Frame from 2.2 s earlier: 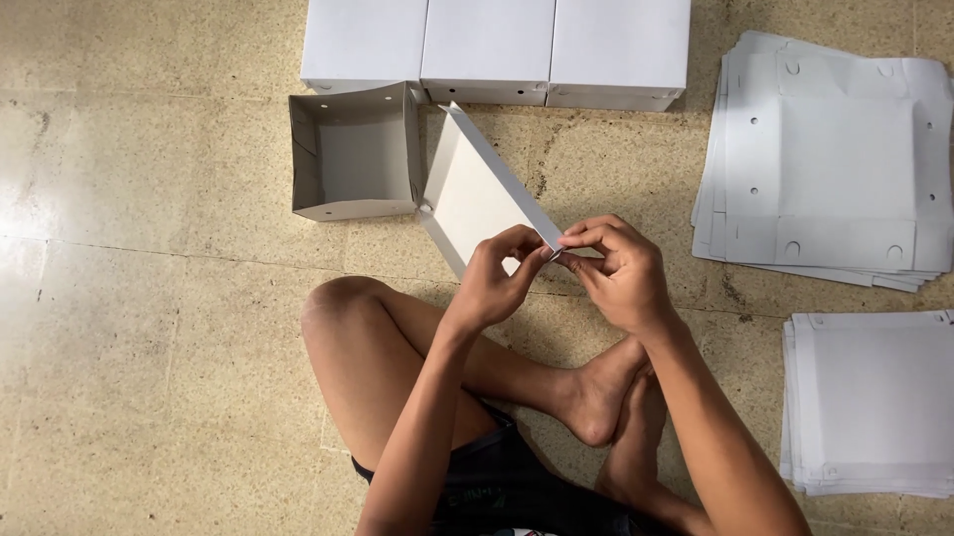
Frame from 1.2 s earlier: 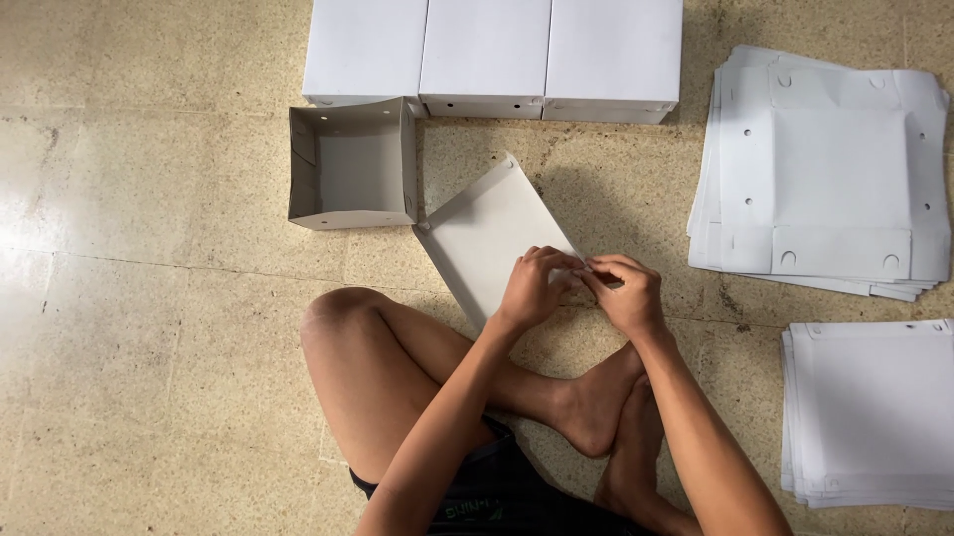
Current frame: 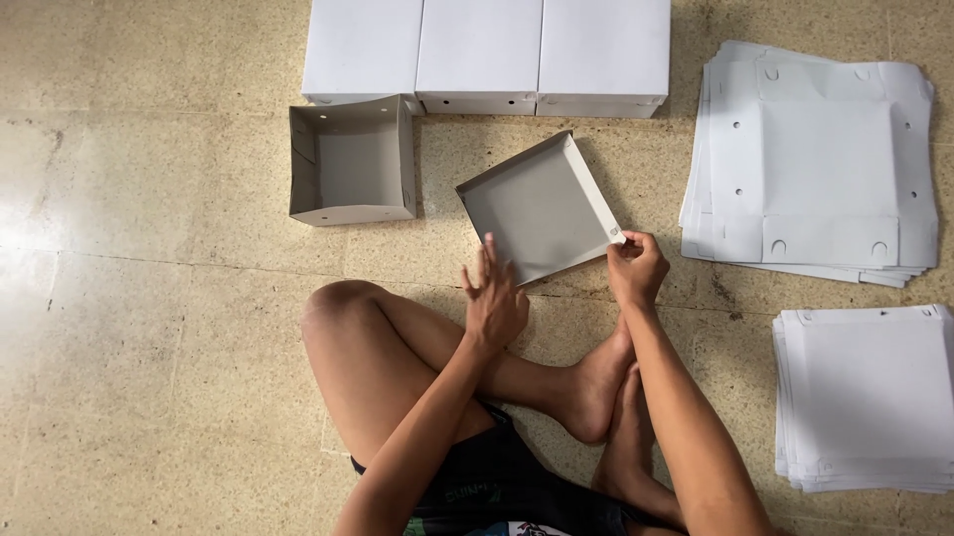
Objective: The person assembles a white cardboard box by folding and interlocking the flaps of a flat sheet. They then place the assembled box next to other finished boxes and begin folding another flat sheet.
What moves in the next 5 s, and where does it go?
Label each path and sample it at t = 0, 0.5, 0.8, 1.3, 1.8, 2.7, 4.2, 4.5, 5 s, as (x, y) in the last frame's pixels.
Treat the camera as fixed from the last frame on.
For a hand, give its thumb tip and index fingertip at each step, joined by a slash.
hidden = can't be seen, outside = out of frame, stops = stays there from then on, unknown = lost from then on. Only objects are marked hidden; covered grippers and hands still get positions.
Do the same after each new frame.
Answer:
shallow white cardboard lid: (540, 210) (522, 207) (526, 200) (518, 218) (523, 202) (514, 206) (535, 210) (539, 209) (538, 200)
left hand: (519, 291)/(510, 271) (575, 259)/(588, 227) (567, 261)/(587, 228) (538, 309)/(524, 289) (522, 293)/(534, 269) (575, 283)/(586, 249) (489, 267)/(479, 254) (483, 260)/(479, 254) (518, 281)/(485, 242)
right hand: (615, 248)/(622, 237) (602, 248)/(605, 243) (588, 260)/(581, 253) (590, 257)/(586, 234) (597, 245)/(598, 239) (595, 246)/(598, 241) (595, 251)/(602, 239) (599, 253)/(603, 245) (575, 267)/(603, 229)

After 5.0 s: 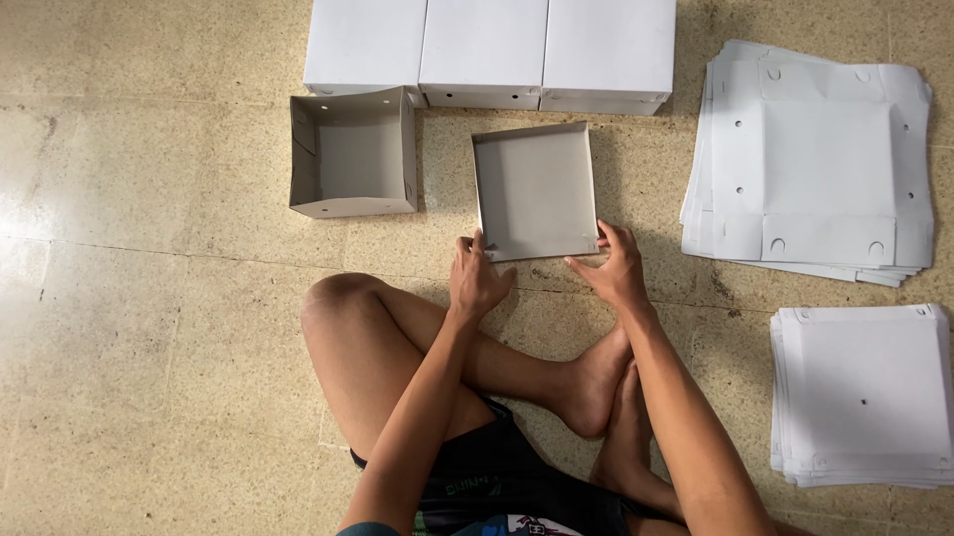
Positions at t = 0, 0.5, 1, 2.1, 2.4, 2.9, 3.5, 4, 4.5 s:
shallow white cardboard lid: (537, 192) (539, 193) (536, 193) (513, 185) (491, 178) (502, 162) (513, 169) (514, 165) (506, 162)
left hand: (514, 274)/(482, 233) (498, 254)/(486, 244) (498, 257)/(478, 226) (547, 270)/(545, 262) (541, 263)/(539, 253) (529, 254)/(524, 240) (530, 249)/(525, 243) (526, 250)/(532, 245) (526, 249)/(533, 247)
right hand: (572, 261)/(601, 223) (584, 247)/(598, 233) (590, 247)/(601, 221) (547, 231)/(544, 228) (524, 240)/(527, 228) (524, 248)/(532, 225) (531, 246)/(537, 246) (540, 248)/(545, 246) (539, 250)/(543, 248)

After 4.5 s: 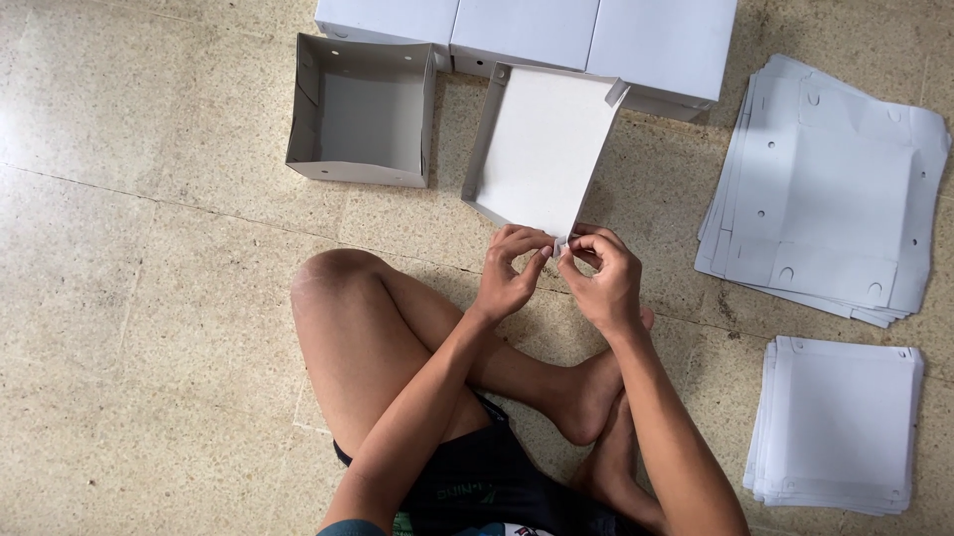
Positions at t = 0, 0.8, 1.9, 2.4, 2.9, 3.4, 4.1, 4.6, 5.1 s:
shallow white cardboard lid: (546, 149) (510, 149) (522, 152) (600, 162) (591, 166) (550, 167) (545, 170) (526, 168) (514, 169)
left hand: (551, 249)/(558, 249) (550, 249)/(556, 246) (549, 260)/(553, 263) (579, 275)/(575, 279) (580, 282)/(572, 257) (560, 259)/(562, 252) (559, 261)/(559, 261) (556, 257)/(558, 259) (549, 253)/(556, 255)
right hand: (565, 254)/(571, 252) (562, 255)/(560, 255) (555, 261)/(569, 229) (607, 222)/(653, 162) (599, 238)/(637, 188) (557, 258)/(557, 233) (548, 261)/(552, 230) (548, 261)/(555, 217) (549, 260)/(550, 227)

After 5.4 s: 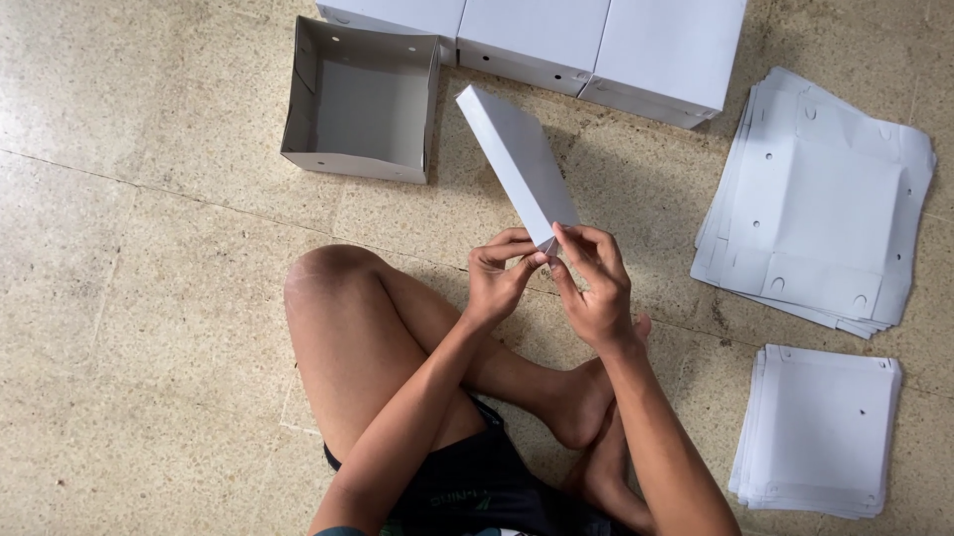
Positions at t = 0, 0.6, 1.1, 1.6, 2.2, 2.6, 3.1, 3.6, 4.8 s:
shallow white cardboard lid: (519, 167) (516, 165) (504, 181) (495, 183) (492, 174) (491, 170) (501, 169) (499, 189) (489, 189)
left hand: (549, 257)/(549, 251) (548, 257)/(552, 246) (553, 264)/(553, 257) (550, 257)/(551, 257) (542, 249)/(545, 249) (546, 251)/(547, 249) (545, 259)/(542, 257) (550, 276)/(547, 274) (552, 259)/(541, 265)
right hand: (550, 260)/(553, 229) (557, 254)/(562, 250) (561, 256)/(564, 259) (556, 259)/(560, 262) (551, 261)/(548, 256) (553, 260)/(550, 256) (550, 263)/(545, 253) (556, 275)/(555, 268) (560, 264)/(549, 263)

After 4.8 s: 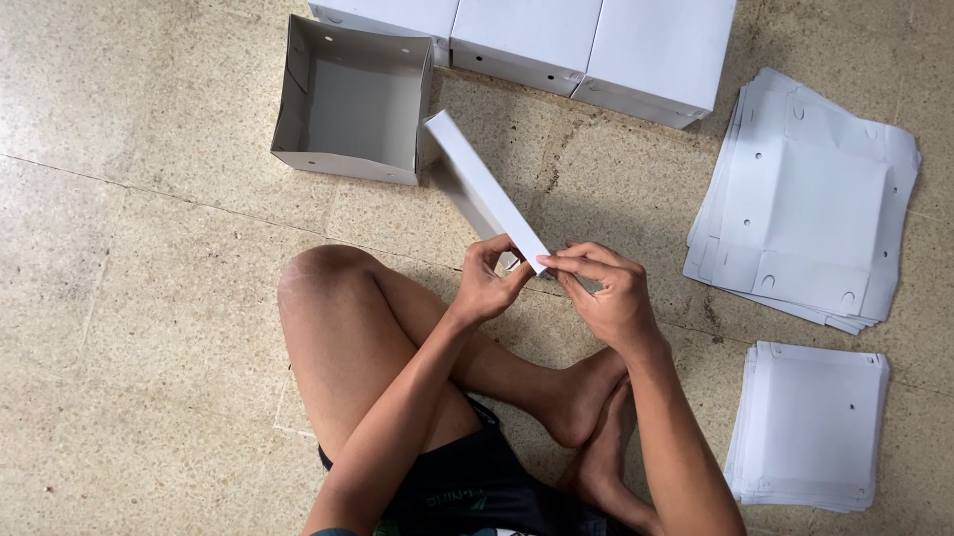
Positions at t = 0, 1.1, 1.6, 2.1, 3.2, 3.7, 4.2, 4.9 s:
shallow white cardboard lid: (483, 194) (545, 175) (550, 185) (540, 178) (553, 187) (562, 178) (539, 185) (540, 185)
left hand: (547, 264)/(535, 270) (532, 276)/(540, 235) (492, 254)/(486, 243) (480, 244)/(476, 245) (490, 245)/(485, 210) (489, 227)/(463, 215) (508, 247)/(472, 209) (484, 245)/(482, 219)
right hand: (554, 268)/(543, 267) (575, 247)/(593, 235) (584, 251)/(589, 252) (585, 250)/(589, 245) (584, 264)/(608, 229) (594, 262)/(618, 235) (584, 265)/(605, 226) (580, 252)/(591, 238)

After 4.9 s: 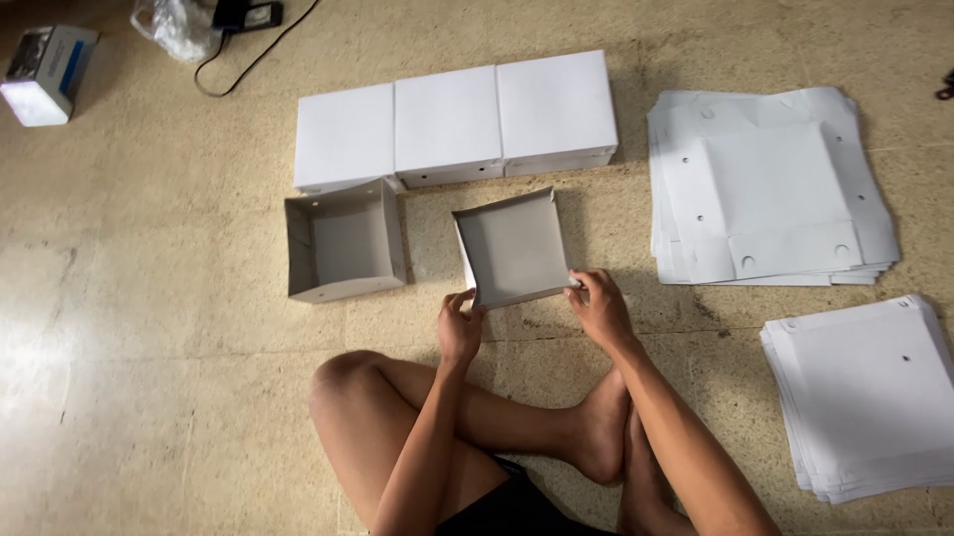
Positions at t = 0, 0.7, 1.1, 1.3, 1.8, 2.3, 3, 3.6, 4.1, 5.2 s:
shallow white cardboard lid: (513, 250) (505, 260) (518, 254) (517, 255) (509, 239) (516, 265) (539, 294) (601, 257) (619, 182) (497, 201)
deep open cardboard box: (344, 241) (344, 241) (344, 241) (344, 241) (344, 241) (344, 241) (344, 241) (430, 269) (503, 273) (516, 266)
left hand: (483, 312)/(475, 293) (474, 306)/(458, 299) (496, 322)/(477, 294) (496, 322)/(484, 294) (474, 295)/(451, 297) (507, 325)/(468, 297) (404, 283)/(378, 269) (459, 295)/(411, 270) (490, 307)/(434, 289) (494, 321)/(471, 274)
right hand: (565, 291)/(571, 276) (579, 291)/(591, 254) (568, 294)/(578, 270) (567, 298)/(575, 270) (584, 301)/(571, 311) (563, 305)/(570, 269) (595, 291)/(601, 277) (642, 245)/(645, 246) (660, 194)/(665, 164) (509, 210)/(496, 185)

